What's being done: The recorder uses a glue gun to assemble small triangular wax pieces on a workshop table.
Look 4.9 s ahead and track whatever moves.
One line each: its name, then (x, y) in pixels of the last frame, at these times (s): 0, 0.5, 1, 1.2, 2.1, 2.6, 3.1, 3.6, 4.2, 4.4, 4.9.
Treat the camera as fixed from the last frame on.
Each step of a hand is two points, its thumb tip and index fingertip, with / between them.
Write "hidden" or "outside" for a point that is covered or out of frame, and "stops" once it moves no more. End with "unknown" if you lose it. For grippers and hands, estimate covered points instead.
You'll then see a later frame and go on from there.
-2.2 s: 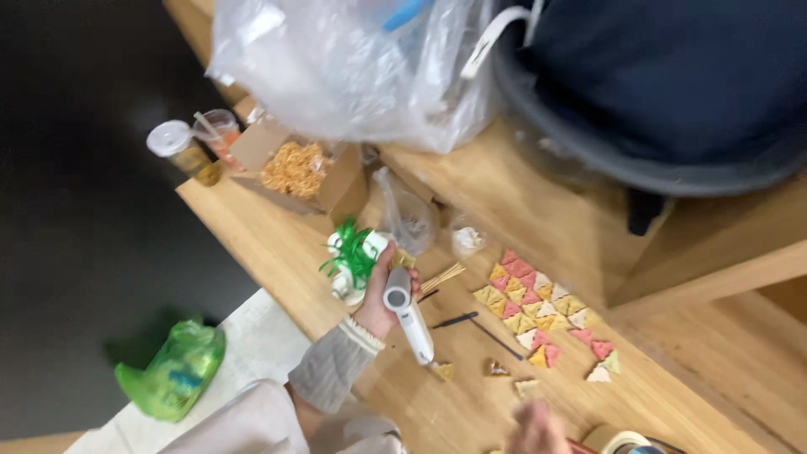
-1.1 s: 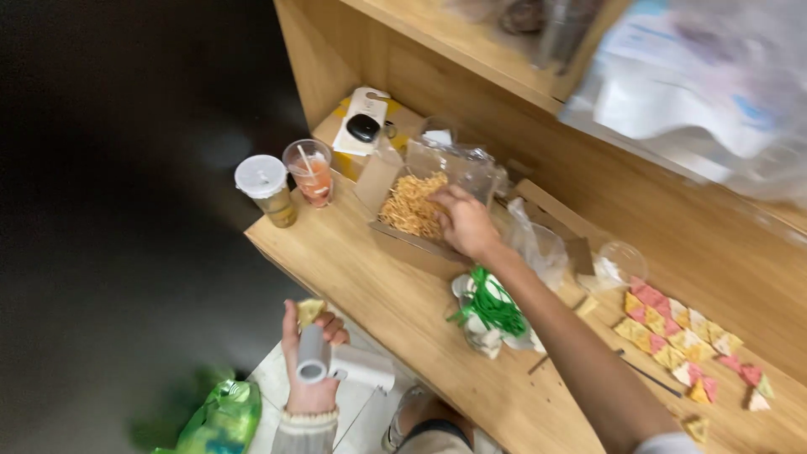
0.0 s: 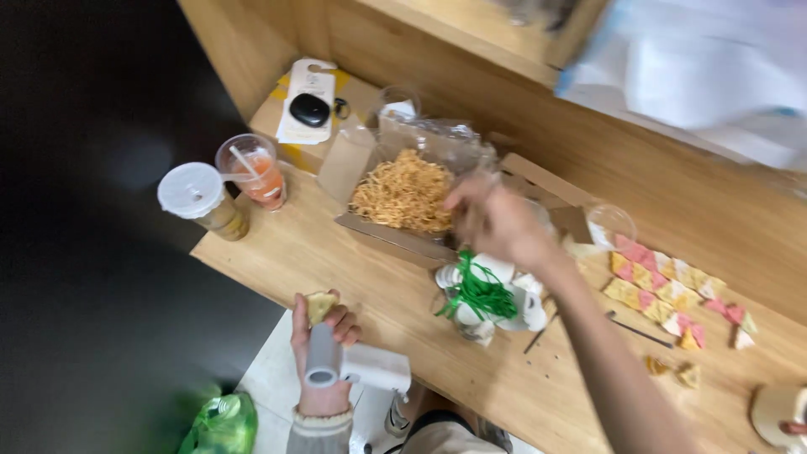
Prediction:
white and grey handheld glue gun: (333, 359) (602, 419) (660, 447) (647, 443) (617, 433) (562, 411) (573, 373) (571, 370) (520, 355) (523, 356) (515, 350)
pale yellow triangular wax piece: (320, 304) (565, 347) (611, 374) (604, 370) (569, 363) (563, 334) (558, 308) (551, 306) (523, 303) stops
left hand: (296, 300)/(332, 297) (543, 325)/(572, 338) (596, 358)/(616, 348) (586, 349)/(613, 348) (550, 349)/(578, 341) (533, 329)/(568, 357) (541, 289)/(574, 314) (522, 295)/(575, 321) (494, 288)/(535, 299) stops
right hand: (463, 234)/(451, 206) outside/(614, 403) outside outside/(623, 450) outside/(602, 436) (566, 445)/(598, 409) (584, 427)/(624, 375) (586, 431)/(631, 377) (702, 446)/(701, 439) outside (741, 425)/(723, 415)

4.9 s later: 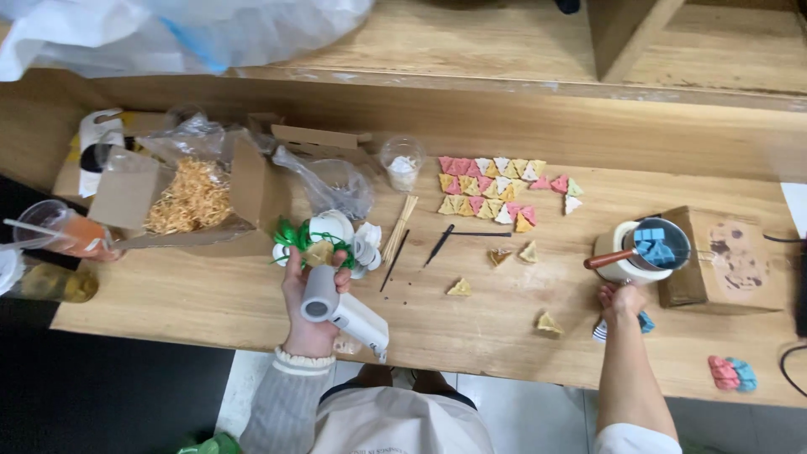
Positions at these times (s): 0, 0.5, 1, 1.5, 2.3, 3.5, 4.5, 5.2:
white and grey handheld glue gun: (328, 299) (343, 300) (398, 315) (438, 311) (433, 323) (442, 267) (438, 310) (479, 337)
pale yellow triangular wax piece: (320, 252) (338, 254) (385, 272) (382, 289) (394, 299) (360, 283) (375, 304) (427, 293)
left hand: (290, 249)/(325, 250) (307, 249)/(341, 251) (364, 252)/(398, 263) (364, 267)/(397, 254) (380, 270)/(408, 271) (352, 261)/(378, 238) (369, 287)/(384, 253) (430, 307)/(421, 286)
right hand: (632, 281)/(619, 278) (636, 295)/(619, 291) (410, 377)/(419, 301) (435, 361)/(434, 347) (436, 362)/(440, 349) (421, 305)/(437, 282) (422, 342)/(437, 324) (475, 362)/(483, 349)

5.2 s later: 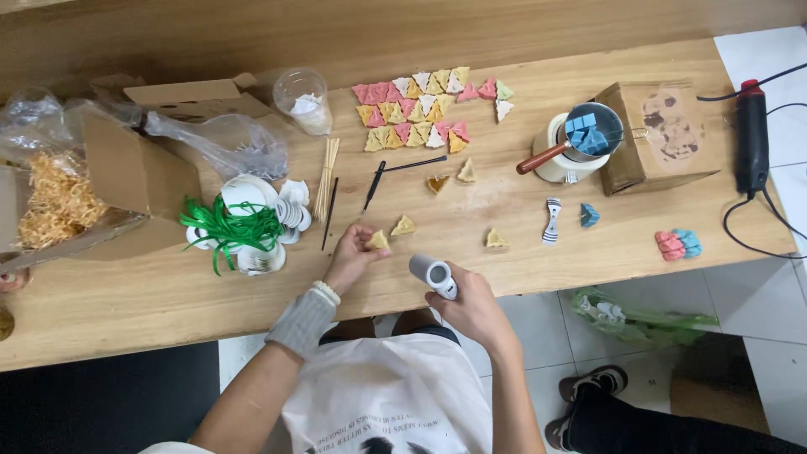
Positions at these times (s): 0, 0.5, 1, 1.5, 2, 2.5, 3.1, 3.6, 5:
white and grey handheld glue gun: (432, 272) (455, 271) (490, 251) (520, 238) (459, 253) (432, 268) (420, 277) (414, 274) (408, 276)
pale yellow triangular wax piece: (467, 172) (467, 172) (469, 176) (475, 183) (367, 248) (330, 275) (340, 273) (337, 275) (327, 276)
left hand: (388, 252)/(375, 233) (373, 249)/(364, 224) (460, 193)/(471, 157) (471, 203)/(478, 168) (390, 262)/(386, 207) (362, 280)/(353, 220) (365, 281)/(353, 219) (357, 282)/(348, 220) (354, 280)/(341, 221)
right hand: (432, 298)/(438, 283) (450, 294)/(453, 278) (478, 267)/(487, 255) (493, 247)/(499, 240) (434, 283)/(430, 264) (406, 296)/(406, 280) (403, 304)/(409, 290) (398, 304)/(408, 290) (392, 303)/(404, 285)

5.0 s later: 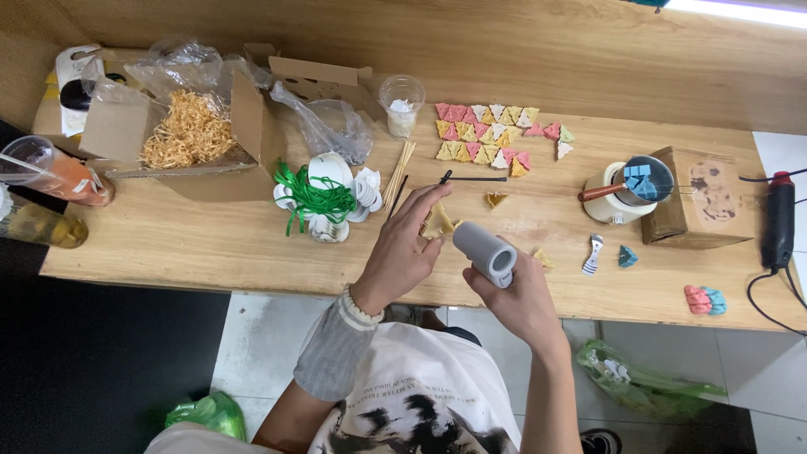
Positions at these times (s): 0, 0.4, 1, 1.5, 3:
white and grey handheld glue gun: (484, 251) (482, 239) (456, 204) (455, 210) (455, 219)
pale yellow triangular wax piece: (438, 222) (433, 218) (396, 198) (387, 194) (412, 204)
left hand: (440, 242)/(450, 185) (439, 236)/(446, 179) (410, 217)/(396, 167) (398, 212)/(378, 165) (401, 221)/(411, 172)
right hand: (466, 271)/(477, 260) (465, 260)/(476, 247) (442, 234)/(453, 215) (443, 241)/(455, 223) (446, 249)/(456, 233)

